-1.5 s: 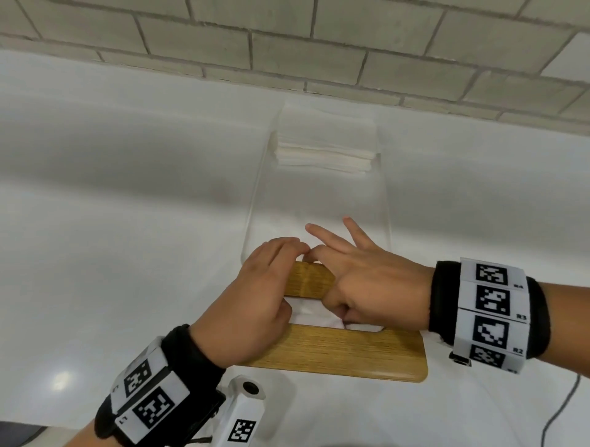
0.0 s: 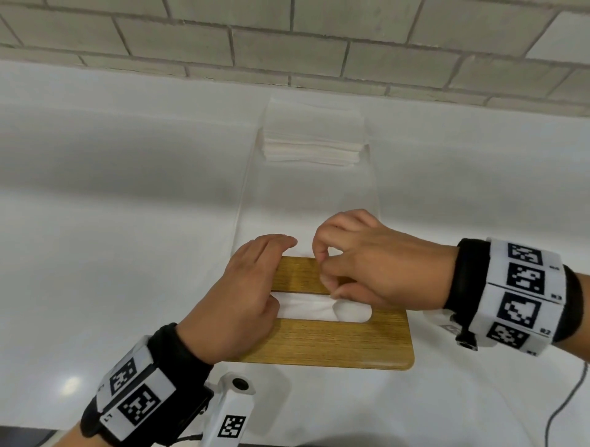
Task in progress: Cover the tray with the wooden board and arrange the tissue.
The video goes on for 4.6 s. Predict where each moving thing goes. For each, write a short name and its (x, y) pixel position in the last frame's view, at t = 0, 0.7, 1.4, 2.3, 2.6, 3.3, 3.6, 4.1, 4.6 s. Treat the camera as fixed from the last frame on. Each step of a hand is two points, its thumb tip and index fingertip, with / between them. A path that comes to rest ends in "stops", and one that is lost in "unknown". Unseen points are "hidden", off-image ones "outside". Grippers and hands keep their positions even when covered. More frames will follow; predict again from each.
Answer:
white tissue: (318, 307) (314, 307) (329, 303) (333, 304) (335, 300) (337, 304) (330, 299) (328, 298) (333, 296)
left hand: (262, 293)/(297, 242) (263, 295)/(296, 245) (325, 316)/(322, 298) (327, 281)/(326, 290) (333, 308)/(320, 289) (322, 311)/(318, 312) (323, 310)/(316, 309) (340, 313)/(326, 303) (332, 291)/(335, 293)
right hand: (331, 295)/(340, 295) (325, 281)/(333, 296) (333, 290)/(341, 288) (330, 294)/(329, 285) (332, 280)/(335, 282) (327, 337)/(341, 307) (333, 316)/(353, 314) (344, 306)/(356, 306) (344, 297)/(358, 296)

